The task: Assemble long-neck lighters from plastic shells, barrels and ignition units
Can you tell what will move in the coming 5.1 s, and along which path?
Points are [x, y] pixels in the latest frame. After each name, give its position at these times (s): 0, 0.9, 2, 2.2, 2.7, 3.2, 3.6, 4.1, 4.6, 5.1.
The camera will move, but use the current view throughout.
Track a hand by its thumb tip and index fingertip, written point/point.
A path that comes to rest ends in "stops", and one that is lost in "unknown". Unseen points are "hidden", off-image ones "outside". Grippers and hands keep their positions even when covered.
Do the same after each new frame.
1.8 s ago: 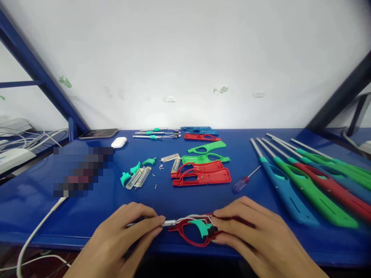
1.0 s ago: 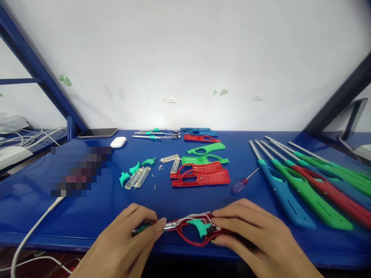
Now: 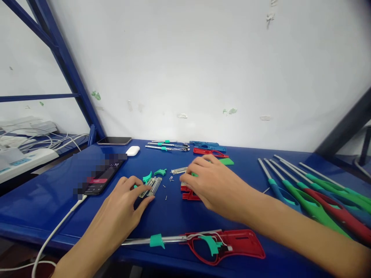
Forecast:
clear fuel tank: [154, 188] [143, 183] [164, 158] [162, 160] [169, 162] [177, 164] [180, 166] [181, 168] [173, 158] [179, 163]
small white valve lever: [172, 178] [172, 171] [181, 150] [180, 148] [183, 153] [188, 157] [188, 160] [187, 163] [183, 152] [174, 153]
left hand: [153, 192]/[152, 190] [139, 180]/[137, 180] [174, 154]/[176, 148] [173, 155]/[174, 153] [177, 157]/[181, 155] [180, 163]/[185, 164] [178, 163]/[185, 169] [175, 163]/[186, 173] [180, 159]/[182, 152] [181, 161]/[173, 158]
right hand: [196, 188]/[185, 185] [175, 175]/[172, 167] [181, 158]/[178, 151] [180, 154]/[180, 145] [183, 157]/[181, 146] [186, 159]/[193, 148] [185, 160]/[205, 152] [179, 164]/[208, 156] [186, 156]/[185, 154] [168, 174]/[175, 172]

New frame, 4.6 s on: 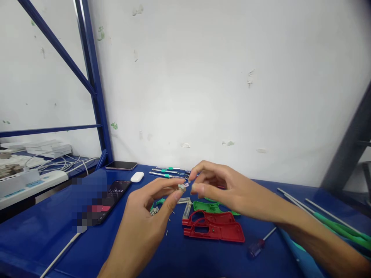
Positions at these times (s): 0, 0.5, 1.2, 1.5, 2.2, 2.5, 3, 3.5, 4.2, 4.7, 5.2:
clear fuel tank: [179, 189] [183, 194] [248, 275] outside outside stops
small white valve lever: [187, 185] [179, 185] [235, 268] [238, 272] outside stops
left hand: [184, 190]/[186, 184] [186, 193]/[179, 190] [213, 265]/[220, 276] [217, 265]/outside [214, 267]/outside [213, 270]/outside [214, 269]/outside [215, 271]/outside [214, 269]/outside [216, 273]/outside outside
right hand: [190, 189]/[189, 186] [174, 204]/[179, 203] outside/[243, 272] [251, 260]/outside [240, 256]/outside [240, 257]/outside [239, 257]/outside [240, 258]/outside [240, 260]/outside [239, 260]/outside [242, 259]/outside

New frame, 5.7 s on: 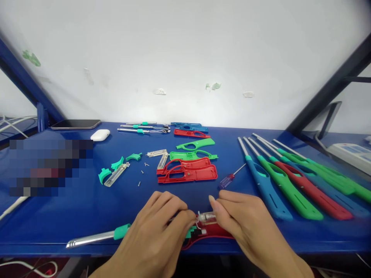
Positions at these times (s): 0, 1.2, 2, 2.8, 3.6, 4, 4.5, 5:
clear fuel tank: [209, 217] [211, 214] [219, 214] [219, 215] [218, 223] [216, 229] [220, 229] [221, 230]
small white valve lever: [199, 216] [198, 213] [203, 215] [203, 216] [204, 223] [204, 229] stops
left hand: [181, 218]/[195, 223] [181, 214]/[193, 219] [171, 225]/[184, 216] [169, 224]/[184, 220] [163, 232]/[188, 220] [178, 236]/[191, 224] [178, 234]/[189, 227] [176, 233]/[188, 226]
right hand: [209, 199]/[225, 229] [209, 209]/[207, 207] [214, 216]/[211, 217] [218, 217]/[210, 216] [219, 225]/[205, 224] [223, 230]/[210, 235] [229, 244]/[212, 231] [222, 249]/[209, 235]

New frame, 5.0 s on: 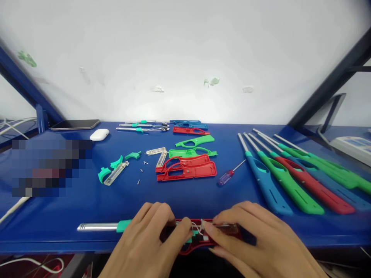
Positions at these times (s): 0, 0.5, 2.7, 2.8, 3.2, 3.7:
red lighter body with metal barrel: [180, 231] [170, 222] hidden hidden hidden [163, 218]
clear fuel tank: [219, 226] [208, 212] hidden hidden hidden hidden
small white valve lever: [203, 225] [200, 213] hidden hidden hidden hidden
red plastic shell half: [188, 173] [188, 173] hidden hidden hidden [183, 187]
left hand: [174, 230]/[187, 223] [148, 220]/[157, 212] unknown
right hand: [220, 245]/[208, 231] [217, 228]/[203, 214] unknown

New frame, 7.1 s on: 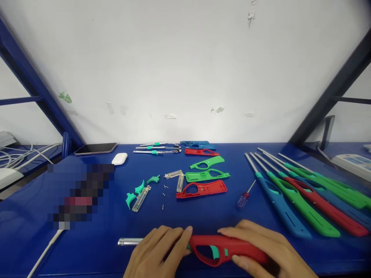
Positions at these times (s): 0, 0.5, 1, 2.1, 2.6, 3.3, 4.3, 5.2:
red lighter body with metal barrel: [200, 248] [198, 249] [190, 249] [187, 230] [180, 234] [187, 232] [187, 232] [178, 233]
red plastic shell half: [227, 250] [221, 248] [215, 246] [209, 229] [201, 229] [205, 227] [205, 227] [196, 223]
purple-handled screwdriver: [246, 195] [246, 195] [246, 195] [246, 195] [246, 195] [245, 195] [243, 191] [291, 227]
right hand: [234, 255]/[225, 227] [231, 251]/[224, 241] [224, 240]/[216, 233] [225, 236]/[223, 218] [227, 231]/[220, 232] [241, 192]/[239, 197] [238, 211]/[236, 192] [298, 225]/[295, 219]

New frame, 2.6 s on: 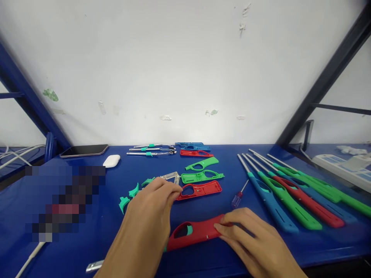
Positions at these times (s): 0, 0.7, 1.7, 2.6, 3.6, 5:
red plastic shell half: [198, 232] [203, 229] [203, 229] [193, 226] [208, 226] [199, 226]
small silver screw: [160, 210] [160, 210] [160, 210] hidden [228, 214] [230, 216]
purple-handled screwdriver: [239, 195] [240, 195] [237, 192] [282, 220] [296, 219] [265, 209]
left hand: [169, 190]/[180, 194] [192, 197]/[196, 209] [194, 211]/[200, 224] [209, 238]/[220, 240] [217, 209]/[235, 212] [223, 216]/[240, 215]
right hand: [224, 232]/[217, 233] [235, 192]/[234, 197] [234, 211]/[232, 192] [289, 221]/[287, 216] [320, 216]/[302, 216] [271, 207]/[265, 209]

